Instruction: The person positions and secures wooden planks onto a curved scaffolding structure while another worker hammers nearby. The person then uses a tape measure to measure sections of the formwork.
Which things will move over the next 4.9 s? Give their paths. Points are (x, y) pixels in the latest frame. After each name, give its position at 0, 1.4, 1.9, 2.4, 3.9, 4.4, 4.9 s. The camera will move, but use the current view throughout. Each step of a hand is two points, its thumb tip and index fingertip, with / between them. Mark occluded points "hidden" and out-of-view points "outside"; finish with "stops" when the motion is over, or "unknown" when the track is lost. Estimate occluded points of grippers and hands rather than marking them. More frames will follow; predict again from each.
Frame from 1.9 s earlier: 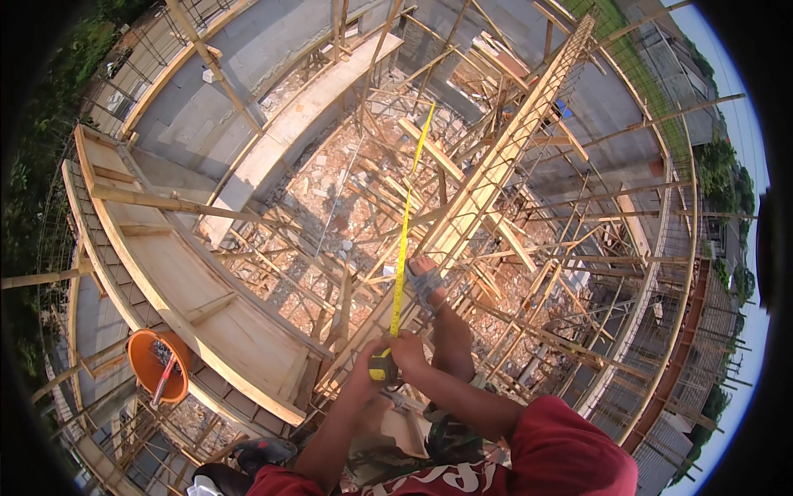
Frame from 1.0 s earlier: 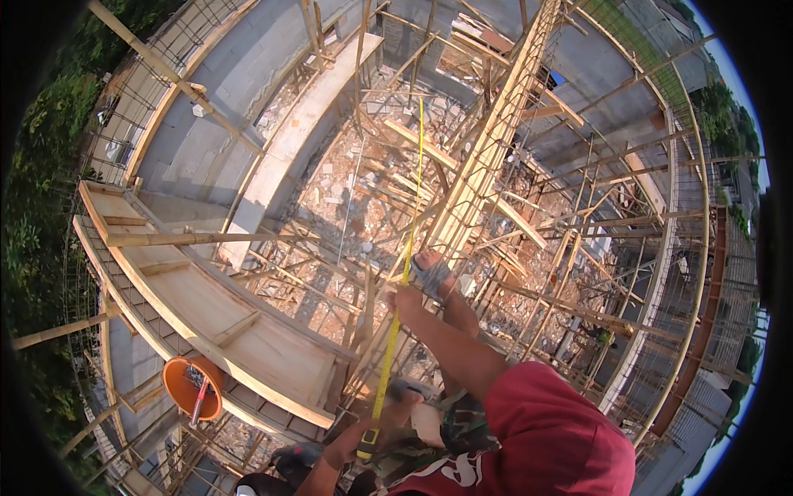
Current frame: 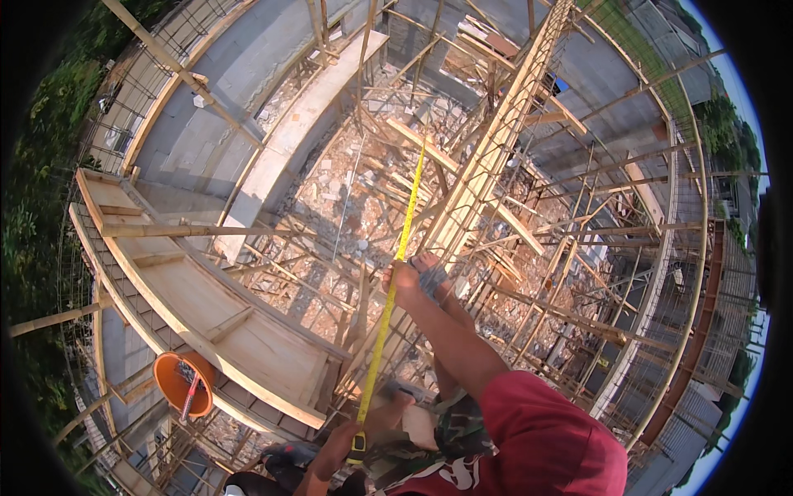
yellow and black tape measure: (357, 446) (389, 351) (361, 409) (388, 356) (389, 367) (384, 363) (391, 341)
left hand: (358, 426)/(366, 430) (391, 323)/(397, 333) (363, 389)/(368, 393) (391, 331)/(394, 337) (390, 347)/(393, 354) (382, 343)/(387, 347) (393, 318)/(396, 322)
right hand: (393, 263)/(387, 264) (428, 215)/(422, 217) (498, 131)/(495, 132) (501, 165)/(495, 162) (528, 119)/(525, 117) (543, 104)/(537, 101) (535, 114)/(532, 109)

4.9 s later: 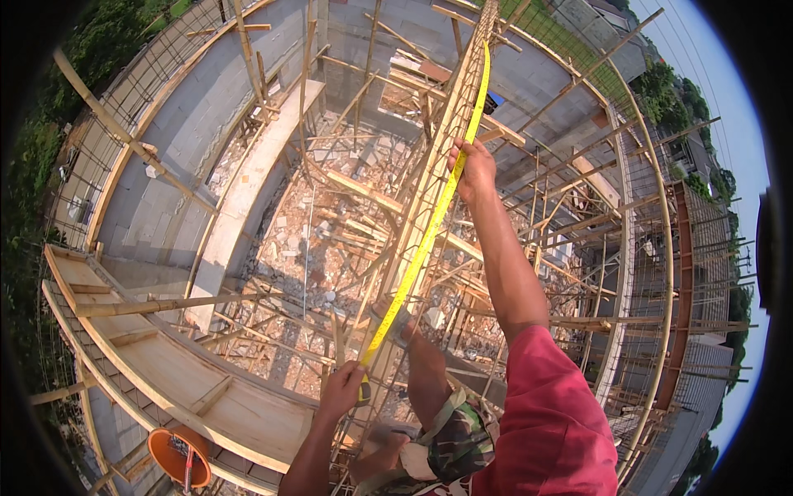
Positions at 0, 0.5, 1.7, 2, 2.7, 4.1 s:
yellow and black tape measure: (363, 391) (357, 403) (357, 416) (361, 425) (361, 448) (362, 413)
left hand: (362, 368)/(366, 371) (359, 380)/(364, 388) (363, 389)/(371, 395) (365, 400)/(373, 408) (369, 426)/(376, 432) (367, 391)/(375, 397)
right hand: (463, 143)/(460, 138) (452, 168)/(451, 163) (416, 218)/(414, 218) (395, 253)/(390, 251) (398, 263)/(393, 261) (397, 248)/(394, 247)

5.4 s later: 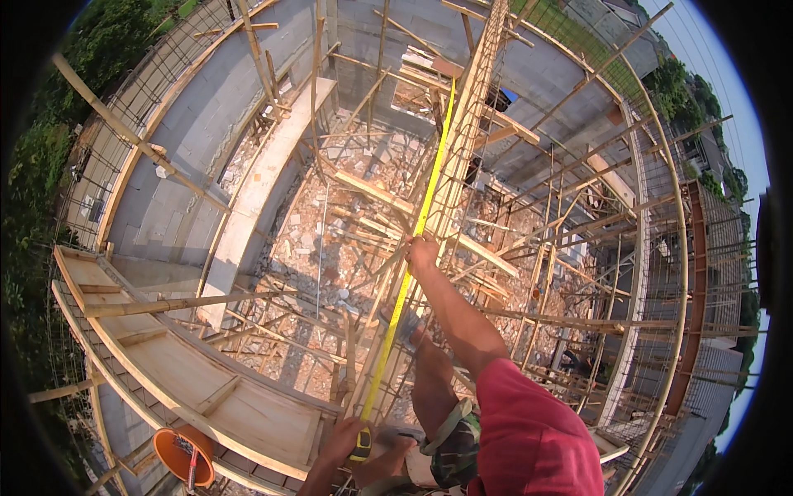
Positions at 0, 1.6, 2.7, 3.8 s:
yellow and black tape measure: (361, 444) (349, 485) (353, 466) (363, 443)
left hand: (364, 423)/(371, 428) (348, 471)/(355, 475) (354, 445)/(361, 448) (364, 422)/(371, 428)
right hand: (417, 236)/(414, 232) (417, 240)/(417, 231) (434, 192)/(439, 185) (459, 140)/(457, 133)

